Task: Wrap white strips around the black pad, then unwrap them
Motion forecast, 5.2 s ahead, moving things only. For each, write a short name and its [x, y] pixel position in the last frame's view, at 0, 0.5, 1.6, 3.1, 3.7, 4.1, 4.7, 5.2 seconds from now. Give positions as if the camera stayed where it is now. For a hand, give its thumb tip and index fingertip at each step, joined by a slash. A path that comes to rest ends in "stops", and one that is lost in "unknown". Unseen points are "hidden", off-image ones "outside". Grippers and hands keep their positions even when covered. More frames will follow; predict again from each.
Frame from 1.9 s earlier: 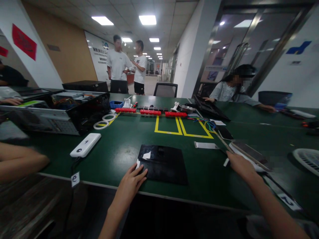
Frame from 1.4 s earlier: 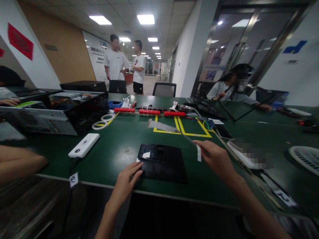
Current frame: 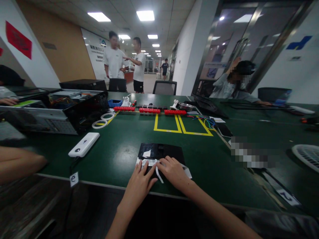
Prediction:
black plastic pad: [161, 161] [161, 161] [167, 161] [168, 156] [201, 152] [216, 154] stops
white flat ribbon strip: [157, 163] [157, 163] [164, 161] [166, 158] [200, 153] [216, 155] [226, 157] [237, 138]
left hand: [155, 178]/[156, 164] [153, 177]/[155, 166] [161, 176]/[164, 164] [136, 162]/[140, 157] stops
right hand: [161, 167]/[157, 165] [159, 173]/[156, 168] [172, 186]/[163, 172] [158, 168]/[152, 157] [193, 162]/[187, 152] [209, 164]/[202, 153] [229, 160]/[222, 154] [225, 147]/[218, 142]

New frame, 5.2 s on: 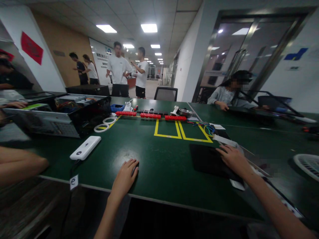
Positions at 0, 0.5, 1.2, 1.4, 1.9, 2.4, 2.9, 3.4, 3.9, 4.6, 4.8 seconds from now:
black plastic pad: [215, 161] [214, 160] [185, 162] [171, 164] [163, 166] [165, 163] [165, 160] stops
white flat ribbon strip: [234, 145] [236, 147] [236, 147] [236, 147] [236, 147] [235, 148] [231, 148] [168, 164] [161, 162] stops
left hand: [137, 168]/[140, 162] [137, 168]/[139, 162] [138, 168]/[140, 162] [141, 171]/[142, 162] [145, 180]/[146, 165] [147, 173]/[147, 161] [149, 168]/[147, 156] [138, 166]/[143, 160] [160, 179]/[159, 163] stops
right hand: [224, 154]/[218, 149] [233, 161]/[220, 155] [192, 166]/[185, 155] [178, 169]/[172, 157] [166, 169]/[162, 158] [227, 158]/[233, 152] [240, 159]/[234, 154] [183, 167]/[169, 164] [170, 168]/[161, 164] [167, 169]/[159, 165] [166, 175]/[157, 165]

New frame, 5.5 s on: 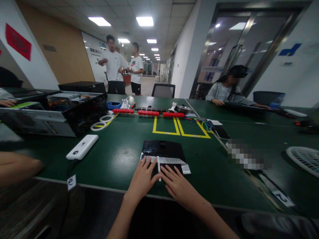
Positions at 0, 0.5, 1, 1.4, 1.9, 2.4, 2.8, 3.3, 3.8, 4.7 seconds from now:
black plastic pad: [163, 157] [163, 156] [177, 154] [206, 155] [210, 156] [210, 156] [210, 156] [207, 158] [175, 161] [158, 157]
white flat ribbon strip: [159, 160] [160, 160] [176, 158] [204, 158] [210, 152] [228, 142] [227, 146] stops
left hand: [159, 173]/[156, 158] [129, 162]/[131, 157] [130, 163]/[132, 159] [131, 164]/[132, 159] [131, 164]/[132, 159] [131, 164]/[132, 159] [131, 164]/[133, 159] [131, 164]/[133, 159] [134, 166]/[135, 160] [139, 170]/[140, 158]
right hand: [168, 184]/[158, 174] [150, 163]/[145, 152] [166, 161]/[161, 151] [195, 161]/[188, 151] [208, 153]/[203, 152] [224, 145]/[220, 140] [210, 155]/[210, 151] [210, 155]/[206, 151] [180, 165]/[176, 154] [169, 158]/[168, 146]

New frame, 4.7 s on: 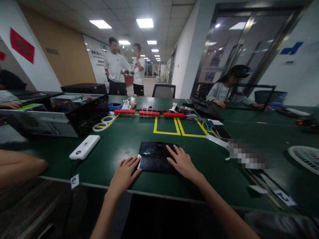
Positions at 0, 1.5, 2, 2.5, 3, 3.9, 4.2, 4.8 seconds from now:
black plastic pad: [159, 157] [160, 157] [159, 157] [161, 158] [160, 157] [160, 157] [161, 157] [166, 157]
white flat ribbon strip: [228, 146] [169, 164] [157, 159] [157, 159] [155, 159] [156, 160] [157, 161] [163, 159]
left hand: [140, 169]/[141, 158] [145, 166]/[147, 162] [157, 176]/[158, 162] [156, 176]/[155, 162] [157, 178]/[154, 162] [140, 165]/[141, 154] [128, 163]/[130, 159] [130, 165]/[132, 159]
right hand: [170, 157]/[169, 146] [180, 164]/[172, 164] [164, 164]/[158, 160] [161, 164]/[155, 160] [160, 173]/[153, 162] [172, 183]/[163, 175] [160, 166]/[153, 157] [152, 171]/[148, 157]

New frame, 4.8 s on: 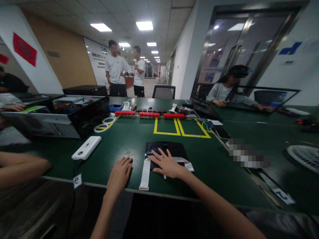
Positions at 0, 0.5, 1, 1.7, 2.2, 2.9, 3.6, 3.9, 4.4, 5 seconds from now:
black plastic pad: [166, 157] [202, 154] [213, 155] [212, 154] [212, 154] [212, 154] [187, 156] [174, 161] [164, 158] [163, 157]
white flat ribbon strip: [163, 159] [201, 155] [213, 155] [217, 154] [226, 139] [227, 140] stops
left hand: [131, 164]/[133, 159] [131, 164]/[133, 159] [131, 164]/[133, 159] [131, 164]/[133, 159] [131, 164]/[133, 159] [131, 164]/[133, 159] [132, 165]/[133, 159] [147, 174]/[147, 162] [143, 169]/[146, 161] [145, 168]/[145, 159]
right hand: [153, 171]/[148, 157] [192, 165]/[185, 151] [204, 164]/[197, 151] [227, 159]/[221, 154] [219, 155]/[216, 149] [226, 153]/[219, 151] [181, 157]/[181, 149] [165, 162]/[166, 152] [158, 162]/[156, 151] [232, 156]/[233, 152]

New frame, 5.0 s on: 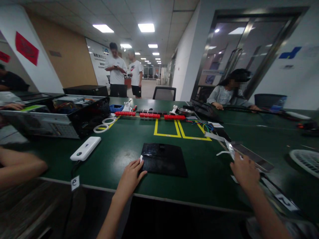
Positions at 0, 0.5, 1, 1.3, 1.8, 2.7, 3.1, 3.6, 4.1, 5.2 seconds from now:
black plastic pad: [163, 159] [164, 157] [164, 155] [164, 156] [164, 156] [164, 156] [163, 157] [164, 156] [163, 156] [213, 162]
white flat ribbon strip: [229, 145] [218, 139] [164, 162] [160, 158] [159, 158] [159, 159] [161, 160] [160, 160] [160, 159] [215, 165]
left hand: [145, 171]/[145, 161] [148, 167]/[147, 159] [139, 160]/[144, 159] [152, 169]/[154, 160] [163, 176]/[158, 159] [163, 175]/[160, 161] [160, 171]/[159, 158] [127, 160]/[129, 157] [128, 162]/[130, 158] [128, 163]/[130, 158]
right hand: [233, 160]/[234, 156] [227, 149]/[220, 140] [178, 165]/[167, 161] [170, 163]/[162, 158] [167, 164]/[161, 159] [184, 176]/[177, 163] [182, 176]/[177, 165] [157, 170]/[151, 164] [144, 165]/[142, 154] [203, 172]/[198, 162]

